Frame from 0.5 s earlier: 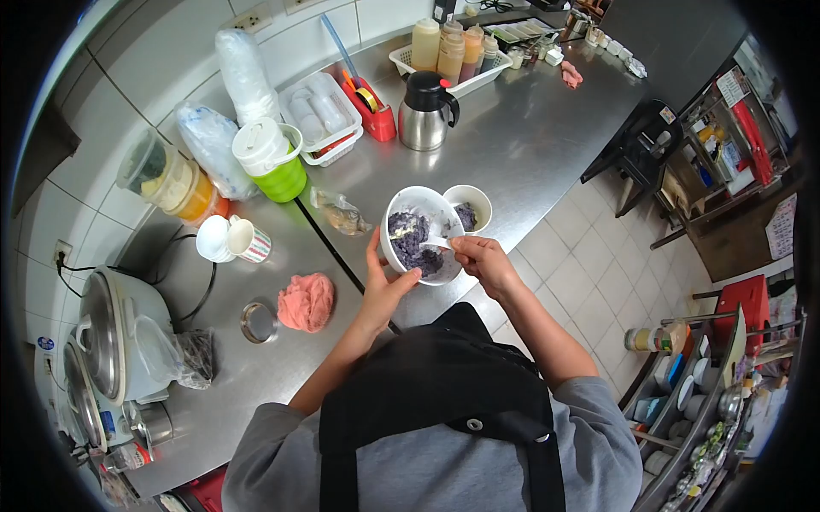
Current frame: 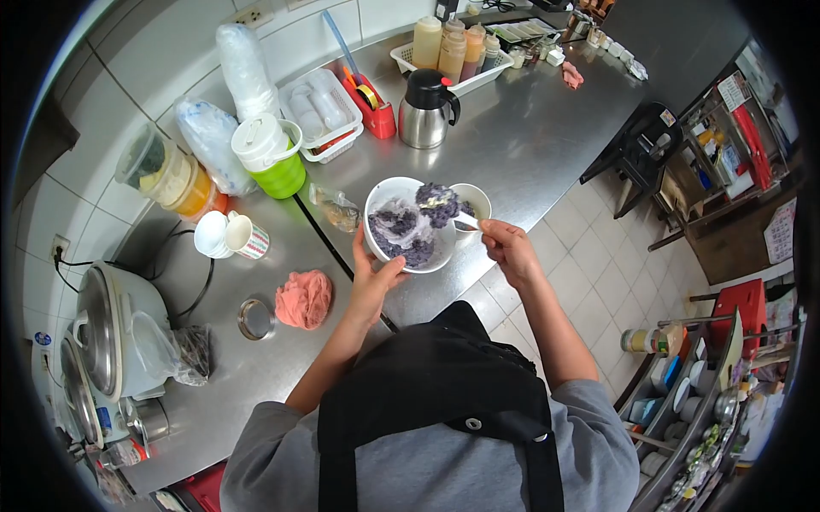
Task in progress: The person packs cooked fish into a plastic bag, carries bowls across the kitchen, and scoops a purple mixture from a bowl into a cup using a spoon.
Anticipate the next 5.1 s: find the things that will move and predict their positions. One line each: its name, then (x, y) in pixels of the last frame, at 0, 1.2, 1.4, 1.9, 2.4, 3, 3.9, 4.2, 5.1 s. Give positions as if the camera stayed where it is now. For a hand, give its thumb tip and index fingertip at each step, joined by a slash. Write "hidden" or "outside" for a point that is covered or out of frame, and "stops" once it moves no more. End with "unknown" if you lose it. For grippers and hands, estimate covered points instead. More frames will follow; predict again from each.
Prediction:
large white bowl: (410, 225) (383, 233) (385, 234) (397, 232) (403, 236) (420, 237) (396, 214) stops
white plastic spoon: (455, 214) (477, 199) (472, 212) (420, 202) (426, 243) (425, 210) (427, 226) (417, 251) (482, 217)
left hand: (400, 260)/(365, 227) (372, 270)/(347, 241) (373, 270)/(349, 241) (383, 275)/(357, 238) (385, 279)/(362, 237) (398, 282)/(372, 230) (392, 256)/(351, 217) (401, 255)/(353, 215) (392, 256)/(351, 223)
right hand: (486, 222)/(476, 229) (500, 210)/(501, 209) (492, 219)/(495, 219) (453, 222)/(452, 215) (472, 241)/(454, 233) (466, 223)/(455, 216) (455, 244)/(455, 240) (439, 257)/(435, 264) (500, 225)/(500, 225)

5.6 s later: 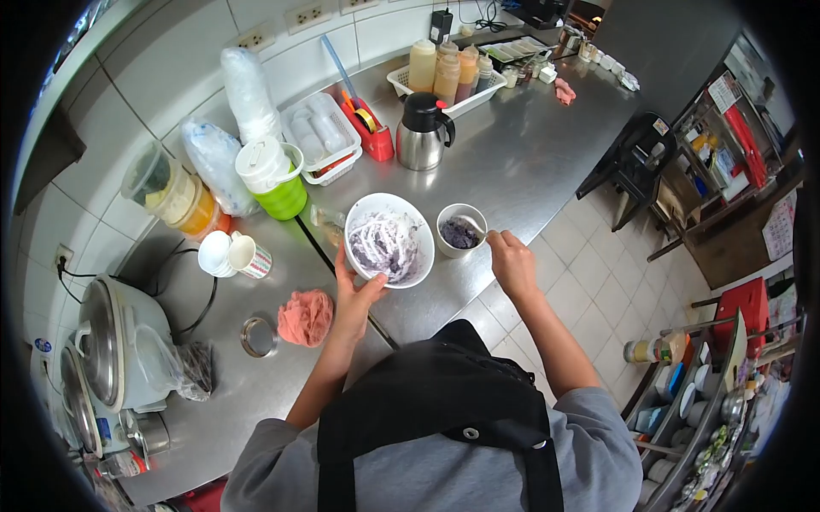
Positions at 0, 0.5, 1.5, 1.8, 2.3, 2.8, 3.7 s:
large white bowl: (389, 241) (418, 242) (423, 239) (424, 235) (402, 215) (394, 231) (410, 248)
white plastic spoon: (473, 225) (426, 216) (434, 256) (436, 229) (431, 245) (448, 243) (422, 226)
left hand: (382, 277)/(346, 245) (396, 283)/(369, 239) (403, 286)/(372, 226) (407, 283)/(371, 221) (398, 261)/(355, 208) (385, 265)/(349, 231) (394, 291)/(365, 247)
right hand: (497, 244)/(492, 238) (463, 235)/(455, 223) (478, 240)/(465, 234) (483, 227)/(472, 221) (469, 257)/(458, 246) (471, 246)/(464, 254) (467, 243)/(453, 229)

